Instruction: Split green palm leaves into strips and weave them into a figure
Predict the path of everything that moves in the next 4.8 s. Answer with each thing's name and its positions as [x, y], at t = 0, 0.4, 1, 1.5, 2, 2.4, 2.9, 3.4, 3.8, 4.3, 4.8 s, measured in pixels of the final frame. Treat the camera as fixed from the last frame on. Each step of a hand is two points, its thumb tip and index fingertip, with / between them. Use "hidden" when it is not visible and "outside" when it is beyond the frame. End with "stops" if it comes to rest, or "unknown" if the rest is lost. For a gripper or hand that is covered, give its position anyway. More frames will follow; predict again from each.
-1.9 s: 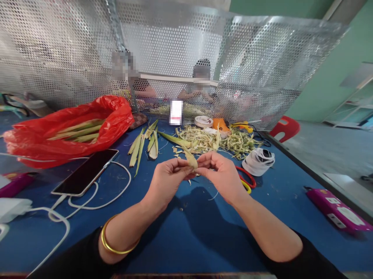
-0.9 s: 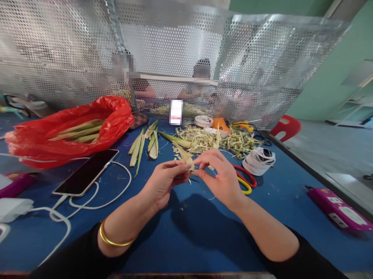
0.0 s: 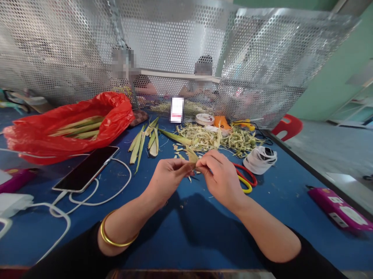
left hand: [197, 164]/[197, 170] [197, 163]/[197, 172] [202, 173]/[202, 170] [201, 171]/[199, 173] [197, 165]/[197, 170] [195, 166]/[195, 170] [193, 161]/[191, 166] [193, 165]/[191, 170] [192, 166]/[191, 171] [196, 166]/[197, 169] [196, 165]/[198, 174]
right hand: [200, 164]/[199, 170] [197, 166]/[199, 165] [199, 165]/[201, 168] [201, 165]/[201, 169] [199, 164]/[200, 166] [199, 164]/[200, 168] [199, 163]/[200, 159] [204, 167]/[194, 169] [204, 168]/[194, 169] [199, 165]/[198, 171] [197, 165]/[199, 164]

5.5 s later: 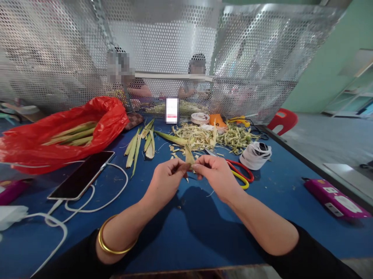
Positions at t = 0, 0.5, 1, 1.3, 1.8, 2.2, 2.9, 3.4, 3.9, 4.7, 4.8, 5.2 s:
left hand: [191, 164]/[190, 173] [186, 161]/[185, 165] [187, 165]/[186, 170] [188, 164]/[187, 169] [189, 168]/[191, 173] [192, 166]/[190, 172] [188, 162]/[187, 168] [190, 163]/[188, 168] [189, 166]/[189, 168] [186, 167]/[186, 167] stops
right hand: [191, 165]/[194, 170] [193, 165]/[189, 162] [194, 166]/[186, 170] [192, 166]/[188, 171] [193, 167]/[195, 167] [193, 166]/[196, 160] [190, 168]/[186, 170] [193, 165]/[191, 171] [193, 165]/[196, 160] [195, 166]/[189, 168] [196, 165]/[189, 169] [190, 167]/[191, 172]

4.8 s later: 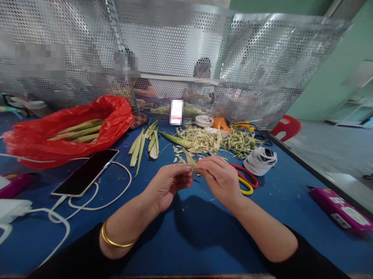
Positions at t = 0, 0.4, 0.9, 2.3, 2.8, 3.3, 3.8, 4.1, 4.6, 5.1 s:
left hand: [192, 170]/[192, 170] [196, 165]/[192, 170] [196, 169]/[197, 167] [199, 171]/[199, 171] [195, 167]/[194, 171] [196, 167]/[196, 170] [197, 172]/[198, 174] [193, 170]/[195, 175] [195, 167]/[191, 173] [196, 168]/[195, 170]
right hand: [202, 168]/[196, 171] [196, 169]/[197, 175] [198, 170]/[202, 165] [199, 168]/[201, 163] [197, 168]/[197, 168] [199, 167]/[199, 170] [197, 170]/[198, 168] [196, 170]/[199, 172] [197, 169]/[196, 171] [198, 167]/[199, 171]

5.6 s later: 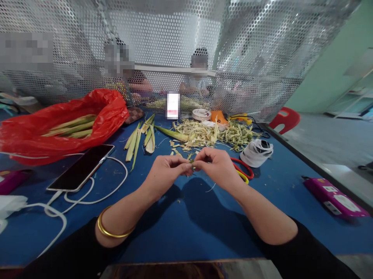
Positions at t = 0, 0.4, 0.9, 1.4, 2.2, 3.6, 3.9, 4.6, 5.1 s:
folded pale green palm leaf piece: [192, 163] [188, 160] [187, 161] [188, 163] [191, 160] [194, 156] [197, 151] [196, 152] [190, 151]
scissors with red and yellow handles: [239, 169] [239, 169] [239, 169] [239, 169] [239, 169] [239, 169] [239, 169] [239, 169] [226, 159]
left hand: [194, 164]/[194, 167] [188, 161]/[188, 165] [187, 163]/[188, 166] [189, 164]/[191, 167] [190, 161]/[192, 166] [195, 153]/[193, 157] [197, 149]/[195, 153] [199, 153]/[196, 152] [195, 149]/[194, 154]
right hand: [193, 163]/[196, 164] [192, 161]/[191, 162] [192, 162]/[189, 165] [192, 161]/[193, 166] [194, 153]/[193, 158] [196, 156]/[198, 158] [200, 151]/[202, 154] [197, 153]/[198, 155] [228, 164]/[225, 159]

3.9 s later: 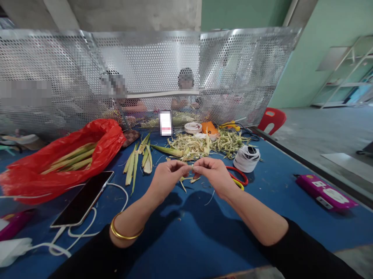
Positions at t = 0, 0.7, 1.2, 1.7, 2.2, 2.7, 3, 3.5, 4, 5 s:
folded pale green palm leaf piece: [191, 168] [189, 169] [185, 169] [185, 166] [187, 166] [188, 170] [188, 170] [182, 161] [185, 159] [197, 176]
scissors with red and yellow handles: [233, 176] [233, 176] [219, 170] [223, 168] [216, 178] [215, 181] [215, 180] [225, 169] [233, 190] [228, 201]
left hand: [190, 166]/[190, 170] [193, 169]/[190, 168] [189, 166]/[189, 170] [189, 166]/[189, 167] [190, 167]/[190, 170] [192, 170]/[193, 174] [193, 170]/[194, 172] [186, 162]/[185, 165] [187, 161]/[186, 164] [199, 173]/[197, 181]
right hand: [193, 168]/[195, 170] [190, 170]/[193, 171] [223, 175]/[220, 169] [232, 176]/[222, 161] [214, 194]/[210, 172] [210, 195]/[204, 173] [211, 194]/[205, 175] [225, 172]/[225, 162] [234, 190]/[236, 185] [249, 163]/[243, 144]

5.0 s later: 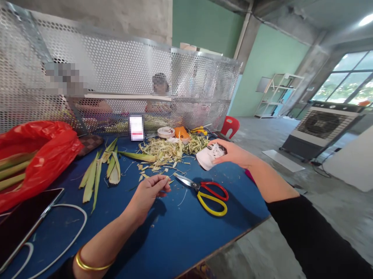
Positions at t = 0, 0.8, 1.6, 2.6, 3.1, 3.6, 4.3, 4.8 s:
folded pale green palm leaf piece: [170, 180] [168, 181] hidden [137, 167] [135, 168] [138, 170] [141, 172] [140, 173]
spool of white string: [210, 157] [186, 183] [162, 190] [158, 193] [153, 196] [153, 198] [157, 200] [169, 188]
left hand: [171, 177]/[170, 185] [169, 181]/[171, 185] [157, 177]/[159, 177] [142, 165]/[141, 170] [138, 168]/[137, 172] [141, 169]/[141, 173] [143, 171]/[143, 175] [151, 172]/[152, 176]
right hand: [213, 163]/[208, 148] [197, 192]/[183, 190] [181, 182]/[183, 189] [175, 187]/[171, 187] [167, 202]/[171, 197] [167, 209]/[169, 218] [156, 219]/[161, 196] [170, 207]/[169, 187]

